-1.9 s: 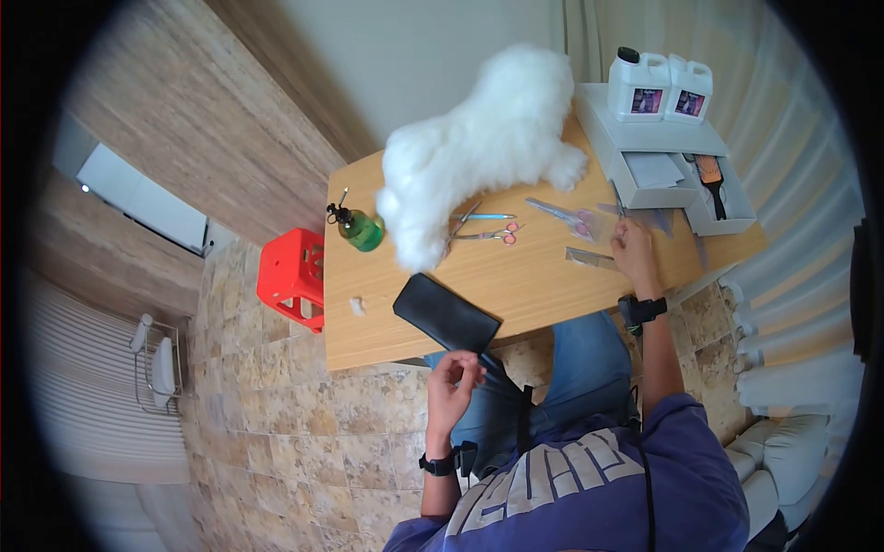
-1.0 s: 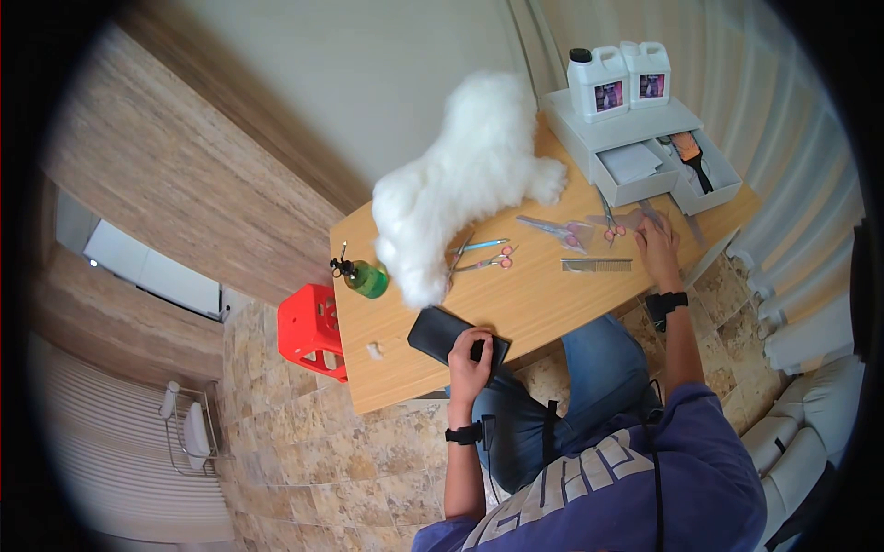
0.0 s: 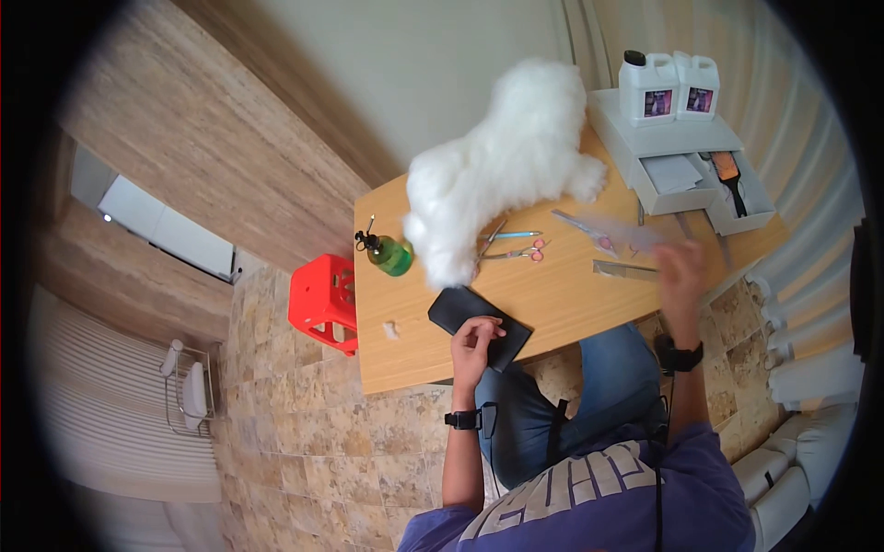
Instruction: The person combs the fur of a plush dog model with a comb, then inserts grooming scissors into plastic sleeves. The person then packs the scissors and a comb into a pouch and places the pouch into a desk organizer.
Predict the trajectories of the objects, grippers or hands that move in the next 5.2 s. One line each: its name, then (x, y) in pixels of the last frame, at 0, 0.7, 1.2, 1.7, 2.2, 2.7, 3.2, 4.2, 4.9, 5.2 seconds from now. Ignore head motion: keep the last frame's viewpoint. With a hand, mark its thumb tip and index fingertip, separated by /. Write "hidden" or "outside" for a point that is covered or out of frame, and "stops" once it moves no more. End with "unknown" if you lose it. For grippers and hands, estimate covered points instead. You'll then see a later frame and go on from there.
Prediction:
pink-handled grooming scissors: (641, 218) (641, 218) (641, 218) (641, 228) (634, 231) (632, 233) (630, 233) (516, 298) (500, 298) (504, 305)
clear plastic scissor sleeve: (628, 235) (497, 335) stops
pink-handled scissors in a plastic sleeve: (587, 229) (587, 229) (587, 229) (587, 229) (587, 229) (585, 239) (558, 247) stops
metal grooming comb: (626, 270) (626, 270) (626, 270) (626, 270) (626, 270) (608, 274) stops
left hand: (487, 323)/(495, 322) (497, 331)/(501, 332) stops
right hand: (660, 255)/(658, 251) (512, 328)/(507, 308) (505, 330)/(502, 314) (638, 247)/(645, 239) (643, 261)/(638, 241) (630, 260)/(625, 248) (633, 257)/(627, 251) (524, 271)/(522, 266) (508, 283)/(504, 283) (510, 278)/(508, 280)

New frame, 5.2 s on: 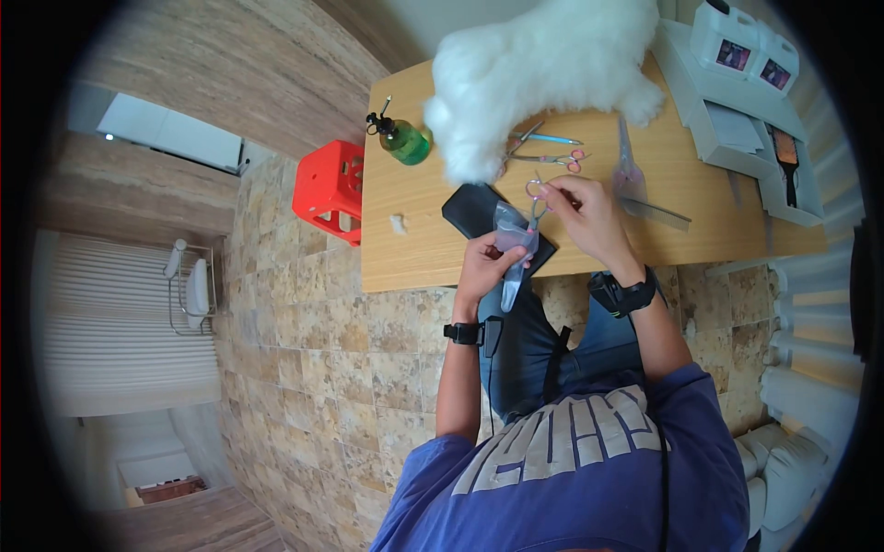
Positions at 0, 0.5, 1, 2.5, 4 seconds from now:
pink-handled grooming scissors: (533, 215) (520, 232) (513, 247) (510, 254) (550, 190)
clear plastic scissor sleeve: (515, 250) (514, 247) (514, 247) (511, 247) (555, 192)
left hand: (523, 248)/(524, 241) (520, 247)/(522, 239) (522, 249)/(523, 240) (514, 239)/(520, 238) (567, 194)/(561, 184)
right hand: (547, 186)/(543, 187) (532, 204)/(533, 201) (523, 221)/(520, 212) (543, 231)/(522, 211) (824, 420)/(825, 399)

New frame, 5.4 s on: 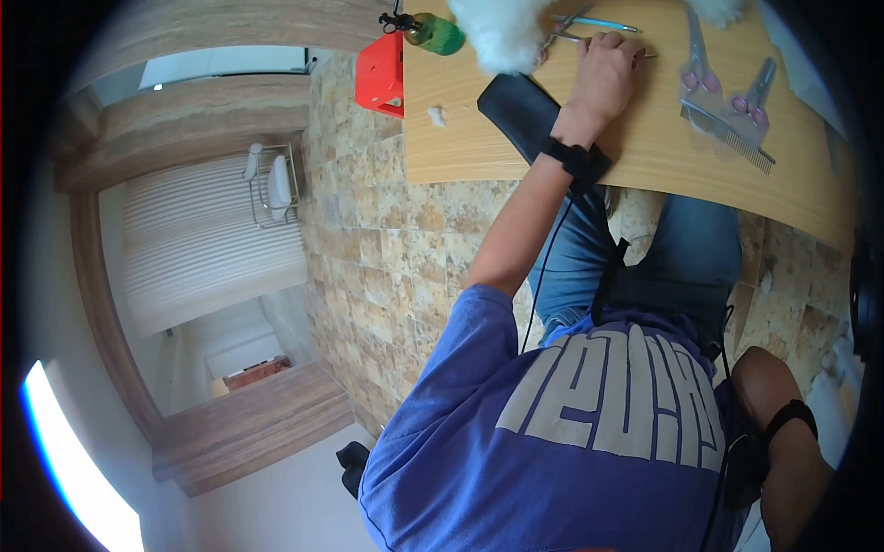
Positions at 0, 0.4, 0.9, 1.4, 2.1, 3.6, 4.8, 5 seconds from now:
pink-handled grooming scissors: (608, 47) (625, 60) (641, 69) (637, 84) (637, 84) (645, 151) (687, 184) (651, 202)
clear plastic scissor sleeve: hidden hidden hidden hidden (795, 158) (566, 160) (614, 202) (621, 203)
left hand: (632, 63)/(642, 57) (639, 76)/(649, 77) (644, 107)/(650, 105) (594, 124)/(596, 113) (665, 173)/(667, 164) (562, 147)/(568, 137) (617, 212)/(613, 206) (632, 222)/(631, 209)

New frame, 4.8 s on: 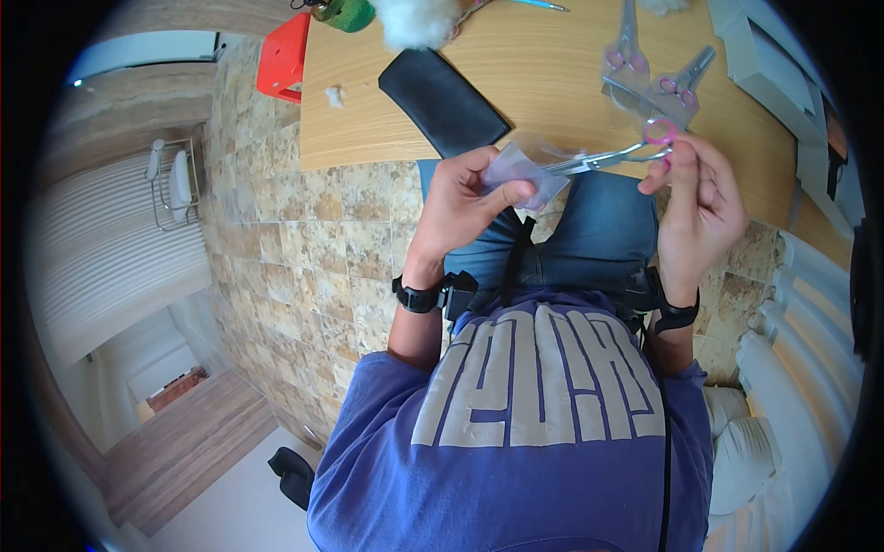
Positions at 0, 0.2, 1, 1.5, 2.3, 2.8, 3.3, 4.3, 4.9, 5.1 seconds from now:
pink-handled grooming scissors: (608, 157) (567, 176) (539, 192) (563, 207) (565, 233) (567, 191) (540, 35) (704, 89) (663, 50) (663, 50)
clear plastic scissor sleeve: (525, 177) (532, 177) (534, 186) (562, 203) (570, 231) (580, 190) (543, 34) (707, 103) (665, 60) (665, 60)
clear plastic scissor sleeve: (796, 203) (796, 203) (796, 203) (796, 203) (796, 203) (796, 203) (796, 203) (784, 151) (602, 82) (535, 98)
left hand: (528, 187)/(523, 182) (545, 197)/(543, 185) (550, 195)/(547, 181) (581, 231)/(568, 209) (578, 255)/(562, 231) (587, 209)/(576, 189) (552, 43)/(543, 19) (700, 88)/(710, 86) (594, 19)/(615, 30) (564, 37)/(578, 39)
right hand: (683, 146)/(678, 132) (625, 149)/(617, 140) (561, 205)/(565, 185) (597, 190)/(592, 160) (592, 222)/(589, 186) (636, 197)/(629, 145) (749, 170)/(754, 154) (774, 204)/(779, 199) (592, 57)/(583, 45) (510, 80)/(497, 72)

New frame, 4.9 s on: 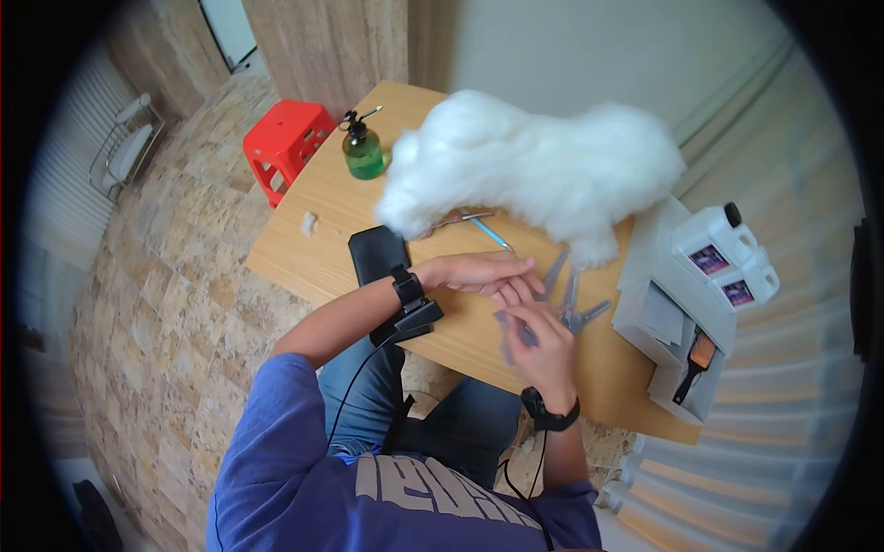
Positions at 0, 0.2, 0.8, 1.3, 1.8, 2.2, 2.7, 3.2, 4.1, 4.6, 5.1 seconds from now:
short pink-handled grooming scissors: (457, 219) (457, 219) (457, 219) (457, 219) (457, 219) (457, 219) (457, 219) (457, 219) (460, 241) (512, 220) (496, 238)
clear plastic scissor sleeve: (517, 335) (466, 326) (445, 224) (359, 293) (502, 175) (515, 202) (430, 263) (390, 264) (395, 276) (422, 284) (443, 284)
left hand: (532, 285)/(541, 292) (505, 286)/(513, 288) (427, 256)/(458, 262) (384, 304)/(386, 304) (484, 189)/(479, 205) (508, 201)/(515, 195) (424, 248)/(442, 261) (398, 244)/(386, 250) (398, 257)/(392, 262) (427, 265)/(421, 262) (443, 267)/(439, 259)
right hand: (518, 316)/(517, 307) (454, 304)/(449, 296) (468, 216)/(475, 208) (398, 331)/(404, 309) (465, 252)/(500, 231) (541, 227)/(551, 203) (467, 292)/(464, 290) (459, 262)/(466, 241) (476, 258)/(478, 253) (579, 210)/(576, 199) (568, 213)/(559, 211)

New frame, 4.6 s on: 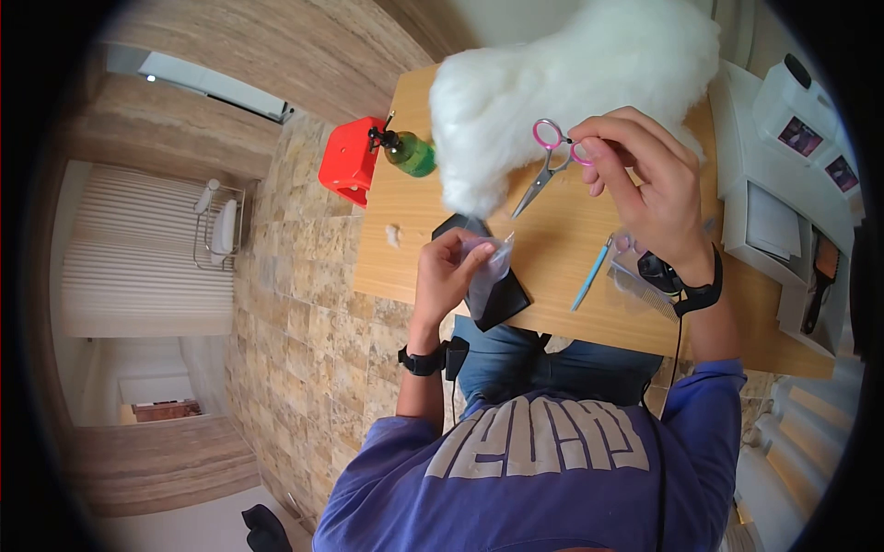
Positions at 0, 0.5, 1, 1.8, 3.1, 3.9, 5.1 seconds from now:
short pink-handled grooming scissors: (544, 175) (535, 202) (510, 265) (515, 265) (614, 211) (680, 245) (684, 270)
clear plastic scissor sleeve: (488, 269) (498, 268) (510, 265) (516, 265) (613, 206) (673, 233) (679, 262)
slim blue grooming tool: (593, 272) (593, 272) (593, 272) (593, 272) (593, 272) (593, 272) (557, 326)
left hand: (489, 247)/(484, 246) (497, 249)/(491, 242) (505, 242)/(498, 225) (523, 248)/(499, 209) (548, 230)/(540, 217) (488, 211)/(466, 182) (468, 316)/(467, 267)
right hand: (588, 145)/(578, 133) (575, 156)/(565, 157) (532, 212)/(529, 203) (524, 255)/(521, 241) (630, 197)/(639, 189) (675, 204)/(673, 203) (588, 288)/(574, 279)

